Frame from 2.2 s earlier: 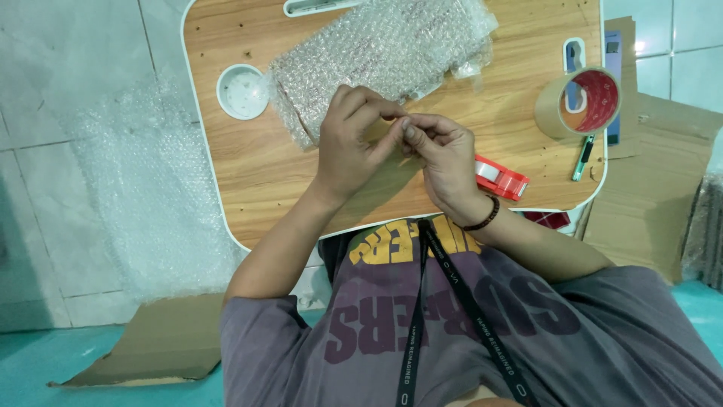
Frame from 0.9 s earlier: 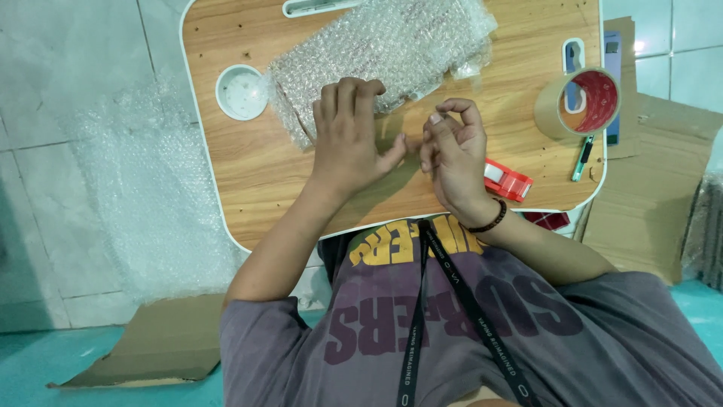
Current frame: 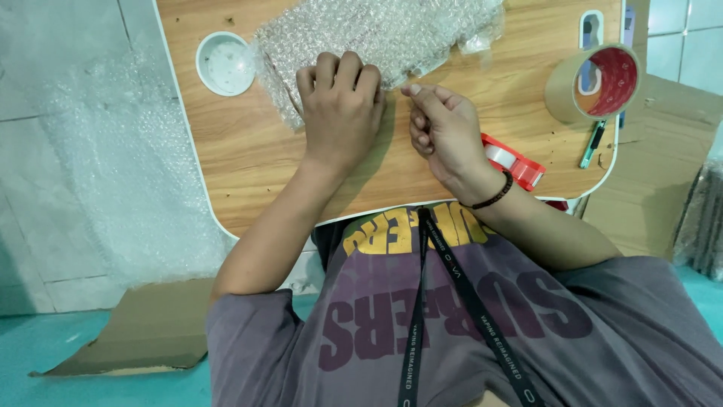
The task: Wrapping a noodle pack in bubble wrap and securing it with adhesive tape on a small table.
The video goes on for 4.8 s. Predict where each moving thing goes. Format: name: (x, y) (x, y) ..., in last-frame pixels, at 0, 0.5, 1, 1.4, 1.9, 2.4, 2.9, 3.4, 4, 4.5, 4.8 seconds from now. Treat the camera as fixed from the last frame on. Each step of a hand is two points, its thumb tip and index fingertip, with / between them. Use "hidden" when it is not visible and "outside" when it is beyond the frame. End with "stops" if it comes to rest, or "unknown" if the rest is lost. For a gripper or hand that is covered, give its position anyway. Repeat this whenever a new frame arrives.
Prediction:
red tape dispenser: (511, 162) (511, 162) (511, 162) (511, 162) (511, 162) (496, 164) (465, 157) (462, 158) (452, 152) (435, 158) (435, 160)
left hand: (377, 84)/(371, 76) (390, 81)/(387, 64) (396, 77)/(390, 76) (394, 76)/(394, 69) (394, 75)/(392, 77) (404, 132)/(412, 89) (437, 169)/(438, 135) (436, 172)/(439, 138) (426, 170)/(426, 142) (408, 175)/(410, 147) (408, 176)/(410, 148)
right hand: (417, 89)/(405, 93) (415, 90)/(402, 94) (417, 90)/(404, 95) (421, 88)/(407, 95) (434, 105)/(413, 101) (486, 180)/(504, 134) (508, 145)/(508, 135) (480, 156)/(492, 150) (490, 152)/(493, 155) (475, 157)/(480, 163) (473, 157)/(479, 166)

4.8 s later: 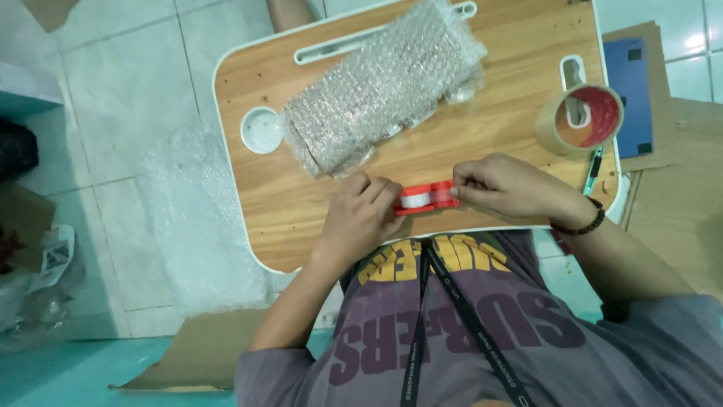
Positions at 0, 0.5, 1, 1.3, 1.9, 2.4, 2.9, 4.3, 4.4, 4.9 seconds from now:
red tape dispenser: (425, 198) (417, 197) (415, 194) (415, 193) (427, 190) (427, 193) (428, 196) (568, 27) (567, 29) (556, 33)
left hand: (402, 214)/(399, 189) (394, 214)/(390, 190) (393, 215)/(390, 179) (404, 215)/(397, 175) (442, 201)/(440, 168) (443, 199)/(440, 170) (443, 202)/(439, 173) (366, 185)/(327, 154) (362, 183)/(323, 148) (359, 188)/(331, 141)
right hand: (459, 193)/(468, 200) (463, 188)/(468, 197) (456, 186)/(463, 196) (448, 191)/(456, 198) (451, 184)/(457, 191) (452, 187)/(454, 191) (454, 182)/(454, 183) (585, 63)/outside (581, 65)/outside (566, 73)/outside

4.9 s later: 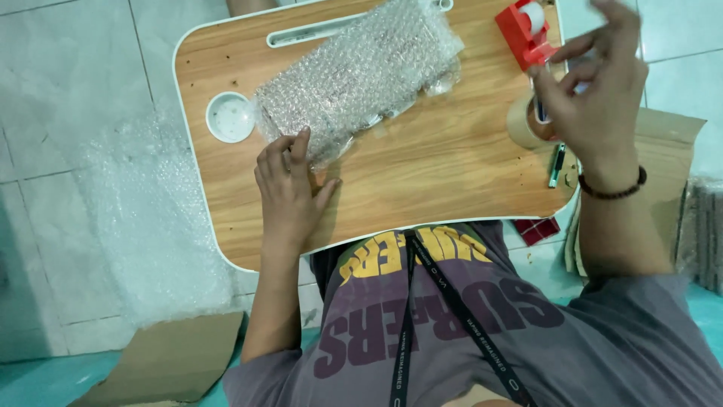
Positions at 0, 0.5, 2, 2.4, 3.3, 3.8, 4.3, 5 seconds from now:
bubble-wrapped noodle pack: (357, 77) (357, 77) (357, 77) (357, 77) (360, 87) (359, 84) (357, 92) (357, 92)
left hand: (334, 180)/(307, 130) (392, 211)/(395, 167) (392, 191)/(391, 185) (396, 198)/(396, 186) (343, 155)/(301, 116) (375, 175)/(351, 126) (413, 201)/(406, 181) (417, 210)/(415, 182)
right hand: (532, 72)/(588, 3) (417, 217)/(398, 192) (400, 211)/(391, 187) (398, 192)/(398, 183) (443, 166)/(432, 147) (504, 171)/(477, 177) (422, 214)/(403, 194) (425, 192)/(428, 181)

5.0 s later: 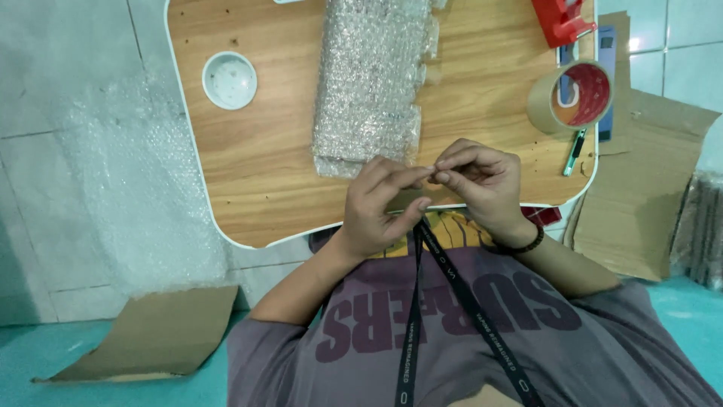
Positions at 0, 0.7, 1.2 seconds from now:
bubble-wrapped noodle pack: (372, 66) (377, 88) (372, 85)
left hand: (431, 197)/(431, 167) (390, 158)/(381, 118) (390, 156)/(378, 116)
right hand: (436, 178)/(439, 167) (449, 143)/(439, 145) (446, 144)/(432, 149)

